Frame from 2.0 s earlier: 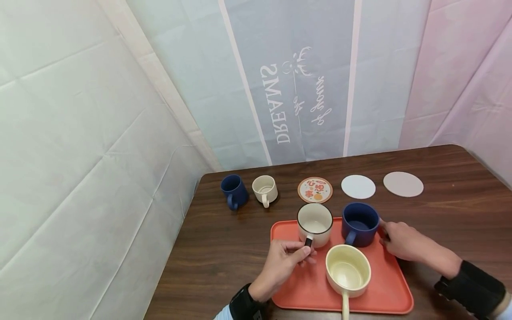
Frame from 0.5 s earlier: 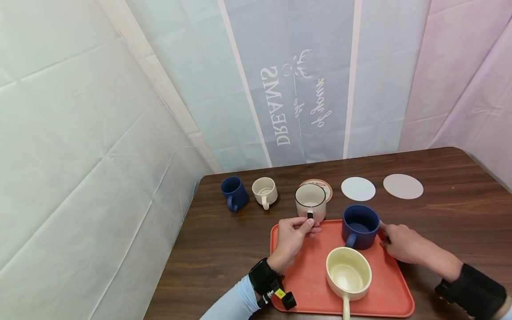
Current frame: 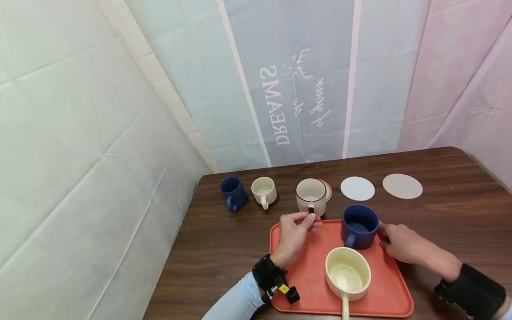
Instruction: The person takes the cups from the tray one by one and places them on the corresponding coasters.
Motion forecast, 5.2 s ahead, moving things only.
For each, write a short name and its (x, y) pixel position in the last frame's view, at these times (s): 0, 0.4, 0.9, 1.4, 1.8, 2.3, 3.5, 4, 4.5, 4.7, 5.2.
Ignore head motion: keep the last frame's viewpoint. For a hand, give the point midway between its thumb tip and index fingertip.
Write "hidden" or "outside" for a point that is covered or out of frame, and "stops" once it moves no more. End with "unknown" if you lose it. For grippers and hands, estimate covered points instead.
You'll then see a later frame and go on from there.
white mug with black rim and handle: (311, 196) (311, 193) (312, 189) (311, 184) stops
left hand: (322, 217) (323, 212) (323, 205) (323, 201) (324, 199) (325, 196) (326, 196) (310, 202) (281, 236) (278, 244) (273, 255)

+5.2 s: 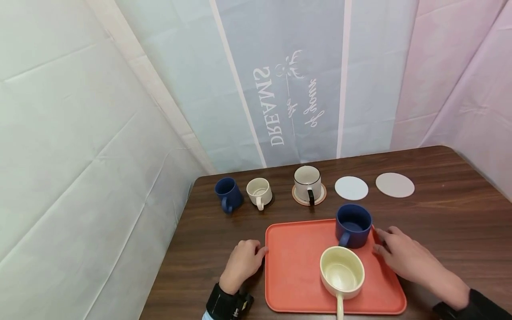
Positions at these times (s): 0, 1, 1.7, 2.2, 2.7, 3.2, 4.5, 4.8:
wide navy blue mug: (354, 225) (354, 225) (354, 224) (355, 223) (359, 224) (360, 225) (355, 217) (356, 212)
right hand: (381, 244) (356, 251) (349, 249) (354, 248) (364, 250) (365, 249) (367, 239) (367, 234)

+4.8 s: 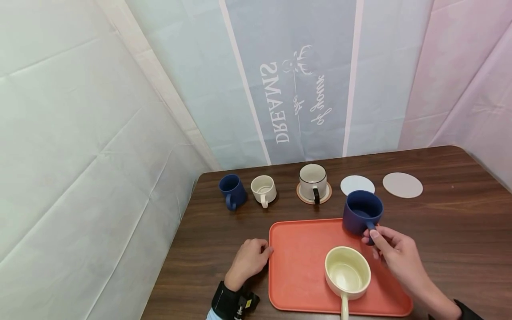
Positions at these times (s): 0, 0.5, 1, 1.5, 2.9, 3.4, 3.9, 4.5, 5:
wide navy blue mug: (362, 212) (362, 204) (362, 197) (362, 192) (363, 182) (365, 175) (362, 174) stops
right hand: (374, 235) (374, 226) (373, 218) (373, 212) (373, 196) (375, 190) (373, 188) (370, 188) (369, 188)

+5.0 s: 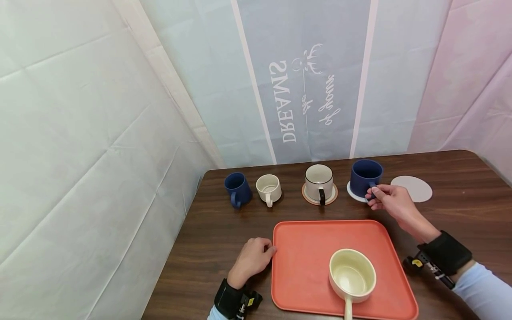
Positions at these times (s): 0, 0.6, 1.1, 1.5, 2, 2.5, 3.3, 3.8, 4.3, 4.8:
large pale yellow cup: (353, 275) (353, 275) (353, 275) (353, 275) (353, 275) (353, 275) (354, 273) (350, 261) (348, 256) (346, 252)
right hand: (376, 191) (377, 190) (379, 191) (388, 198) (404, 297) outside outside (378, 313) unknown

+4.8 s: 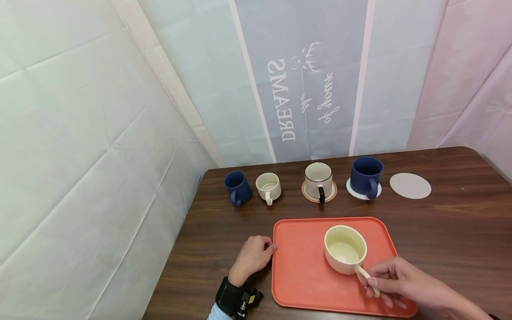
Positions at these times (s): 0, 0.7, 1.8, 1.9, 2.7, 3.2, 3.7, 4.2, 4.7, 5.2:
large pale yellow cup: (346, 249) (345, 236) (359, 208) (363, 206) (385, 197) (400, 193) (415, 186) (419, 179) (420, 176) (417, 173)
right hand: (377, 289) (375, 273) (382, 239) (385, 238) (402, 225) (418, 220) (429, 213) (429, 202) (430, 197) (426, 192)

